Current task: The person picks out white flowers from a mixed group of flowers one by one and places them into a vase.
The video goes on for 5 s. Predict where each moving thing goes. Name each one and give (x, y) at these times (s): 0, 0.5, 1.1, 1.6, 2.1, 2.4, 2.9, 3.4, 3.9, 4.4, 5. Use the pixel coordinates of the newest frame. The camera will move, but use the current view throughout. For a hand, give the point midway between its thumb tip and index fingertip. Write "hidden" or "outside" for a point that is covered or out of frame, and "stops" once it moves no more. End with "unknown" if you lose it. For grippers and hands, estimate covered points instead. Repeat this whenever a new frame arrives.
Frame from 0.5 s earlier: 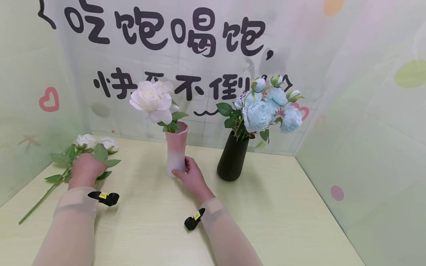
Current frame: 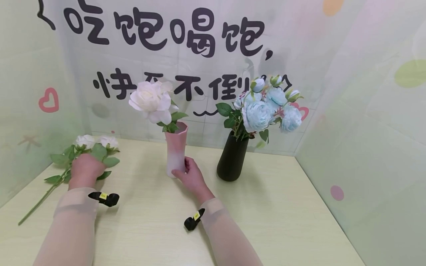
white rose with leafy stem: (100, 156) (101, 153) (104, 140) (109, 121) (104, 104) (96, 101) (77, 91) (63, 84) (71, 85) (99, 92) (145, 105)
left hand: (92, 168) (93, 165) (101, 148) (104, 125) (104, 113) (101, 111) (90, 99) (78, 94) (89, 95) (118, 104) (149, 118)

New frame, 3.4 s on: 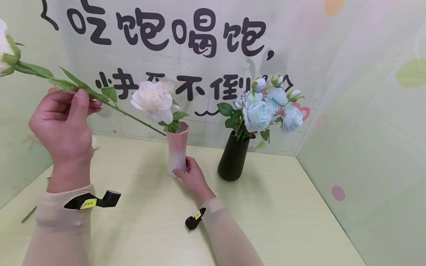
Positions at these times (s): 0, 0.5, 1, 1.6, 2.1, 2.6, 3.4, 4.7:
white rose with leafy stem: (67, 83) (73, 84) (101, 90) (145, 104) (154, 111) (167, 111) (178, 109) (182, 121)
left hand: (81, 93) (92, 95) (120, 104) (151, 118) (159, 122) (167, 125) (178, 131) (175, 136)

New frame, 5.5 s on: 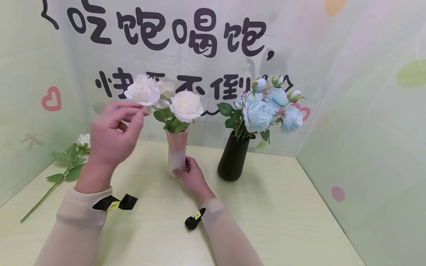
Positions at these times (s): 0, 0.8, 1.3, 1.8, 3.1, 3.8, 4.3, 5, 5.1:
white rose with leafy stem: (69, 168) (69, 168) (69, 168) (69, 168) (77, 167) (80, 167) (82, 164) (84, 137) (84, 133)
left hand: (137, 115) (64, 109) unknown

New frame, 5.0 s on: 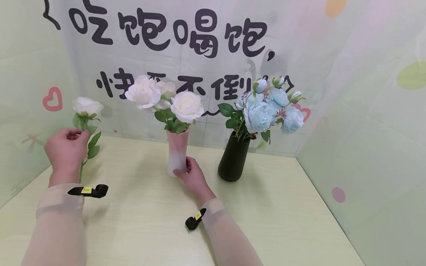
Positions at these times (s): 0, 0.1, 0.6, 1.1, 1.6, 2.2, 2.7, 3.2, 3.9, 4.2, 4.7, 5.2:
white rose with leafy stem: (85, 137) (85, 133) (90, 115) (89, 103) (93, 95) (96, 91) (105, 92) (114, 93) (134, 99) (147, 104) (162, 113) (162, 112)
left hand: (81, 132) (81, 128) (83, 113) (85, 103) (89, 98) (96, 100) (106, 101) (117, 101) (133, 108) (143, 113) (157, 122) (156, 122)

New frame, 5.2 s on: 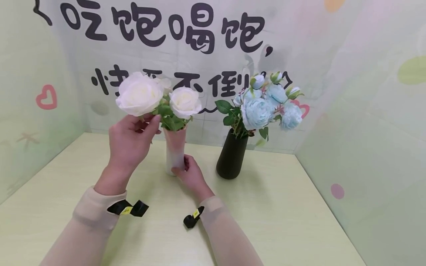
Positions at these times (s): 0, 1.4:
white rose with leafy stem: (157, 110) (170, 118)
left hand: (152, 120) (166, 129)

